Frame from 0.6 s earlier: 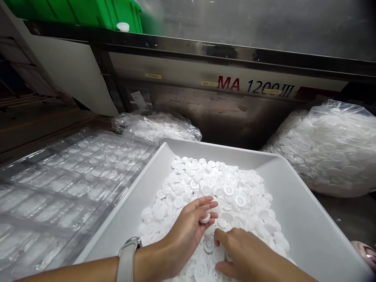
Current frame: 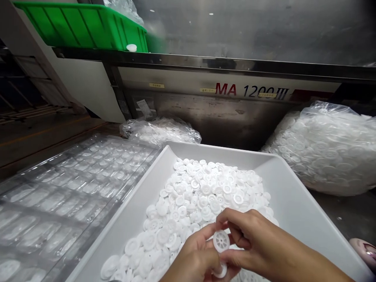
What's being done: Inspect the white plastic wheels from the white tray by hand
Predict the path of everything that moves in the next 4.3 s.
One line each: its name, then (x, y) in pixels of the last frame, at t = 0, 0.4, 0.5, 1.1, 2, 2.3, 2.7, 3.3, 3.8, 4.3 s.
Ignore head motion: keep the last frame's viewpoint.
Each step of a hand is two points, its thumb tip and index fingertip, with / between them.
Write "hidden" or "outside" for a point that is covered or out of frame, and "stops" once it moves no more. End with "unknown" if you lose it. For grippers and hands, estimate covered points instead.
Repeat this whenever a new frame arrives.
white plastic wheel: (220, 270) (218, 267) (217, 266) (218, 269) (224, 276) (227, 279) (225, 280) (226, 281) (220, 269) (216, 261)
white plastic wheel: (221, 240) (224, 239) (224, 237) (223, 236) hidden hidden (233, 246) (231, 242) (225, 234) (220, 228)
white plastic wheel: hidden hidden hidden (254, 228) (229, 248) (225, 241) (224, 242) (221, 240) (215, 233) (210, 227)
white plastic wheel: hidden hidden hidden hidden hidden hidden hidden (246, 246) (240, 253) (230, 248)
right hand: (232, 258)/(225, 245) (232, 257)/(221, 241) (231, 256)/(222, 242) (248, 240)/(234, 227) (237, 265)/(212, 245) (228, 256)/(211, 233) (225, 262)/(209, 232) (230, 259)/(212, 213) (240, 267)/(228, 248) (235, 248)/(230, 252)

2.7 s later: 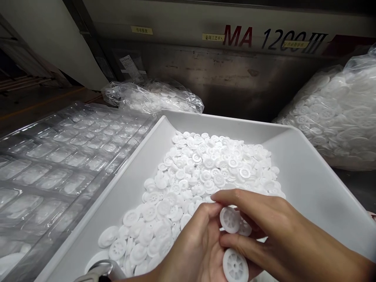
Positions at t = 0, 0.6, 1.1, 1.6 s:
white plastic wheel: (235, 266) (234, 264) (226, 248) (220, 239)
white plastic wheel: (244, 226) (240, 220) (231, 210) (225, 204)
white plastic wheel: (230, 219) (227, 217) (219, 209) (213, 202)
white plastic wheel: hidden (261, 226) (250, 231) (237, 225)
left hand: (226, 201)/(248, 201) (233, 208)/(262, 209) (225, 199)/(243, 201) (219, 196)/(237, 191)
right hand: (231, 237)/(212, 209) (237, 237)/(217, 189) (249, 245)/(236, 227) (244, 226)/(239, 231)

